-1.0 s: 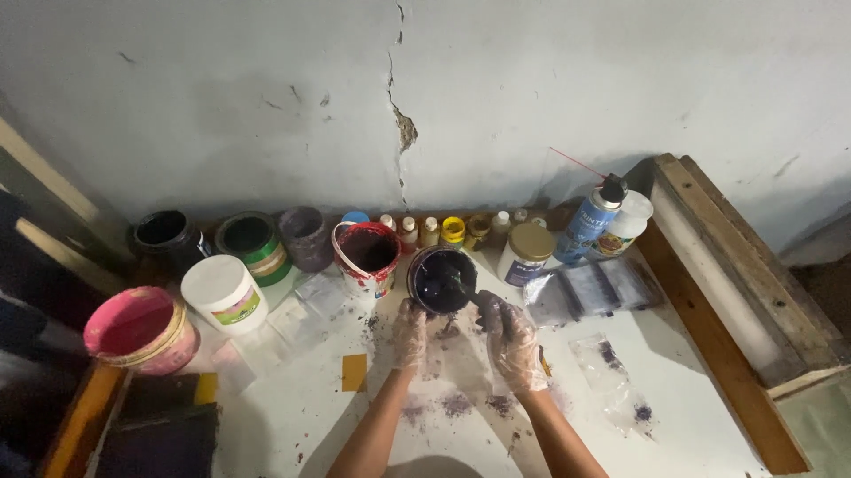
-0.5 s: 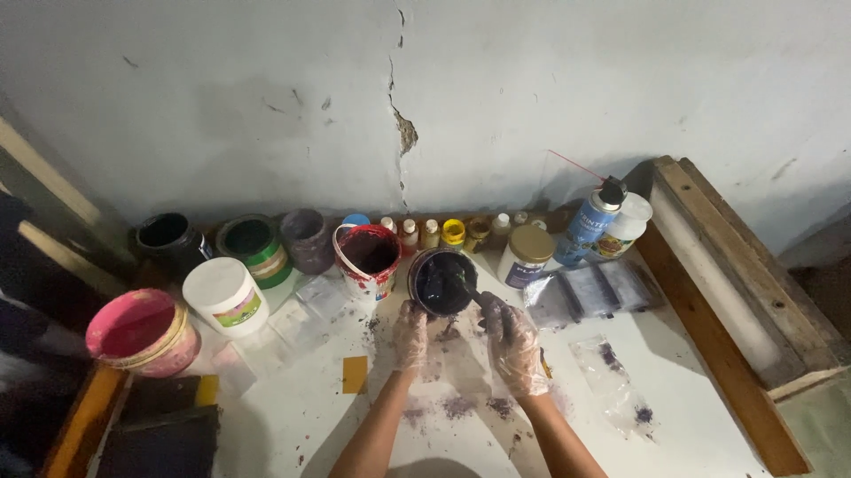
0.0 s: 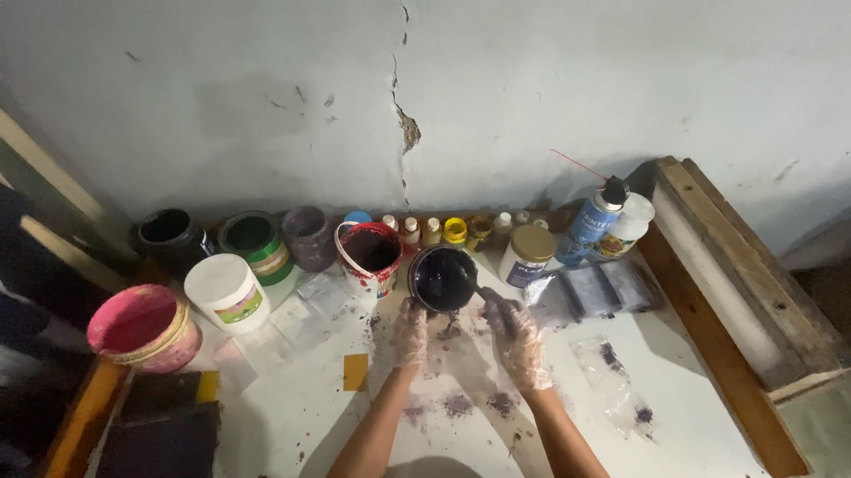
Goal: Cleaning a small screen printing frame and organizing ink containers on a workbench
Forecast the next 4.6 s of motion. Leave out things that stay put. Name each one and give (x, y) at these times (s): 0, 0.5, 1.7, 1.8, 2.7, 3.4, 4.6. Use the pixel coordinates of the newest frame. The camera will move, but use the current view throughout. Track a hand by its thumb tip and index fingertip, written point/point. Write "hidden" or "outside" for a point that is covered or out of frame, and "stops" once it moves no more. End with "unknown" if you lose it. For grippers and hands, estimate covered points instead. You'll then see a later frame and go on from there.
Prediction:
dark purple ink tub: (443, 280) (437, 266) (434, 259) stops
ink-covered spatula with green handle: (476, 289) (463, 292) (463, 271) stops
small dark screen printing frame: (162, 426) (162, 426) (162, 426) (162, 426) outside (421, 373) (492, 359)
left hand: (430, 309)/(428, 303) (442, 313)/(431, 291) (273, 464)/(281, 463) outside outside (392, 393)/(374, 389) (461, 384)/(442, 381)
right hand: (490, 303)/(487, 298) (448, 324)/(470, 289) (322, 429)/(317, 424) (287, 445)/(284, 441) outside (446, 377)/(455, 397) (528, 355)/(521, 352)

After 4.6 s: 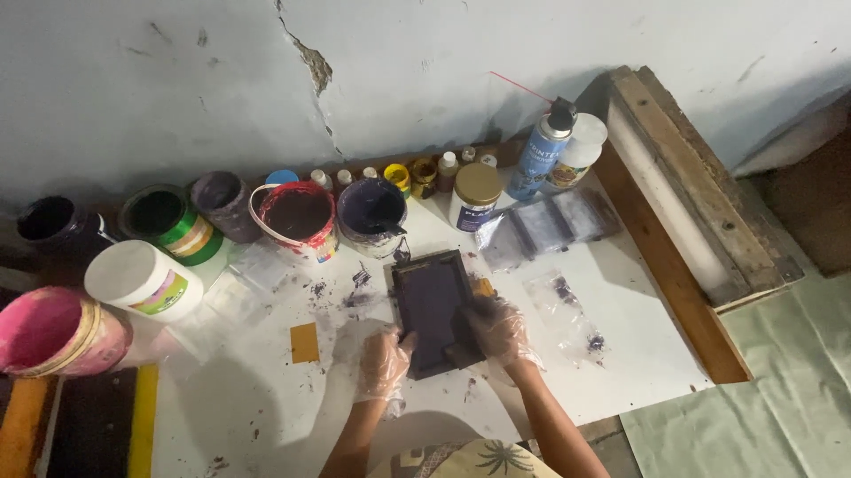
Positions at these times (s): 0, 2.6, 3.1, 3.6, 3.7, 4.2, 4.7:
ink-covered spatula with green handle: (394, 228) (429, 232) (431, 244) (476, 307) (475, 307) (483, 308) (470, 318)
small dark screen printing frame: (436, 313) (420, 319) stops
left hand: (416, 336)/(398, 335) (371, 345)/(382, 299) (370, 344)/(382, 298) (418, 382)/(401, 312) stops
right hand: (470, 307)/(466, 303) (474, 260)/(475, 249) (460, 272)/(458, 255) (538, 351)/(521, 352) (536, 358)/(518, 357) (537, 335)/(535, 327) (526, 341)/(511, 341)

